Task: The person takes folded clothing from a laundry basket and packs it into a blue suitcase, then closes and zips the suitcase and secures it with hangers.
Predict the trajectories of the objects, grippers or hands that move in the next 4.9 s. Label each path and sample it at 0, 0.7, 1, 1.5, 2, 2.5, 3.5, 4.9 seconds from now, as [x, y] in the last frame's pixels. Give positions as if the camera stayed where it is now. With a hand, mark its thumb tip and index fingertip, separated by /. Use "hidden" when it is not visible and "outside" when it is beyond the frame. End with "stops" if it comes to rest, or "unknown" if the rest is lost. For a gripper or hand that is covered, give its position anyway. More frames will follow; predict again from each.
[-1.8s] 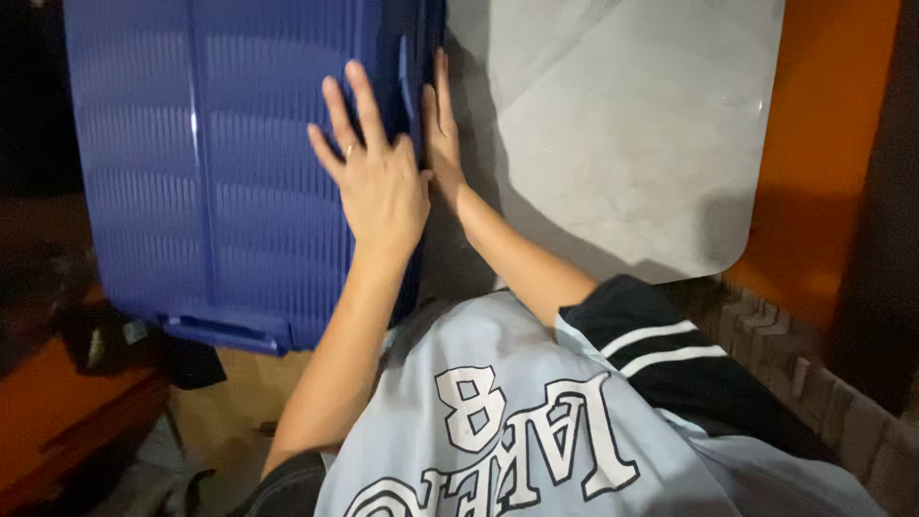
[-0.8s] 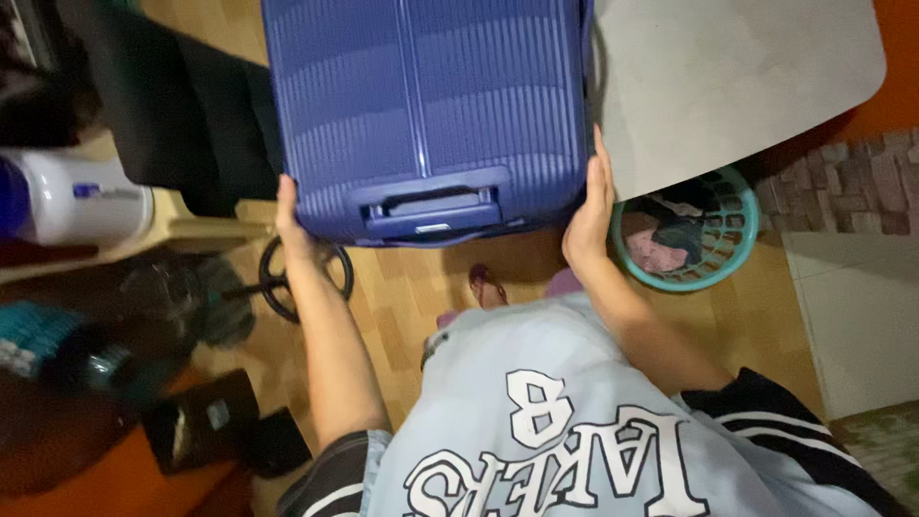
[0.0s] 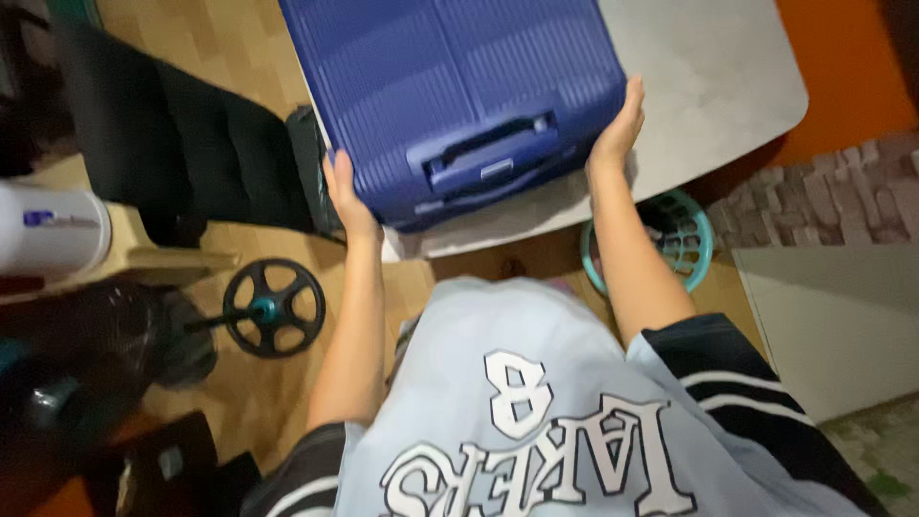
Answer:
blue hard-shell suitcase: [452, 65] [472, 74] [474, 116] [474, 116] [474, 116] [470, 121] [475, 108] outside
left hand: [337, 153]/[342, 132] [353, 188]/[370, 176] [425, 253]/[430, 252] [449, 320]/[447, 321] [449, 220]/[425, 196] [484, 210]/[450, 129] [464, 170]/[425, 129] [469, 113]/[453, 78]
right hand: [643, 80]/[629, 71] [637, 103]/[648, 78] [507, 162]/[508, 138] [505, 160]/[503, 132] [475, 187]/[496, 152] [491, 175]/[492, 150] [482, 188]/[484, 167] [477, 94]/[490, 48]

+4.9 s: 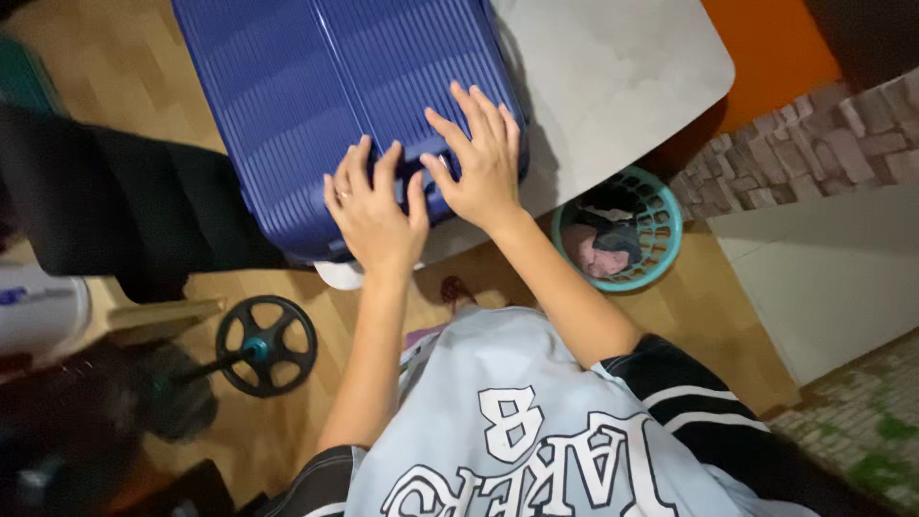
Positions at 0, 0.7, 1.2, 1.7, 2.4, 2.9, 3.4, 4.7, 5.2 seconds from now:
blue hard-shell suitcase: [352, 72] outside outside outside outside outside outside outside outside
left hand: [421, 178]/[397, 146] [543, 59]/outside [594, 26]/outside [587, 28]/outside [409, 74]/[319, 60] [297, 22]/[272, 17] [270, 86]/[302, 81] outside outside
right hand: [425, 158]/[429, 112] [540, 9]/outside outside outside outside outside unknown

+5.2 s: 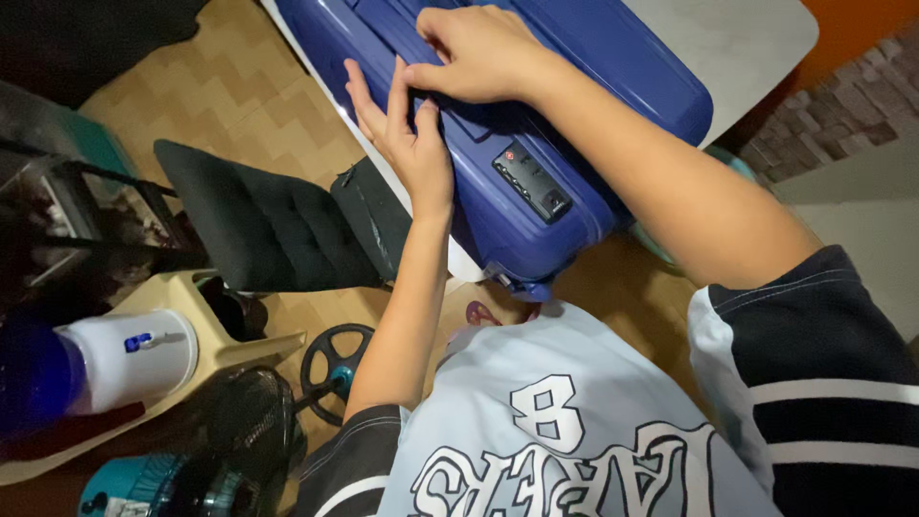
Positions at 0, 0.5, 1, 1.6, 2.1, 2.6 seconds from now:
blue hard-shell suitcase: [495, 93] [477, 91] [485, 78] [512, 60] [464, 96] [351, 182]
left hand: [427, 103]/[400, 54] [431, 108]/[394, 62] [428, 109]/[389, 64] [446, 106]/[409, 60] [362, 93]/[369, 35] [314, 191]/[299, 180]
right hand: [410, 75]/[440, 48] [403, 78]/[433, 51] [394, 70]/[431, 49] [422, 89]/[450, 40] [400, 117]/[419, 86] [328, 231]/[323, 189]

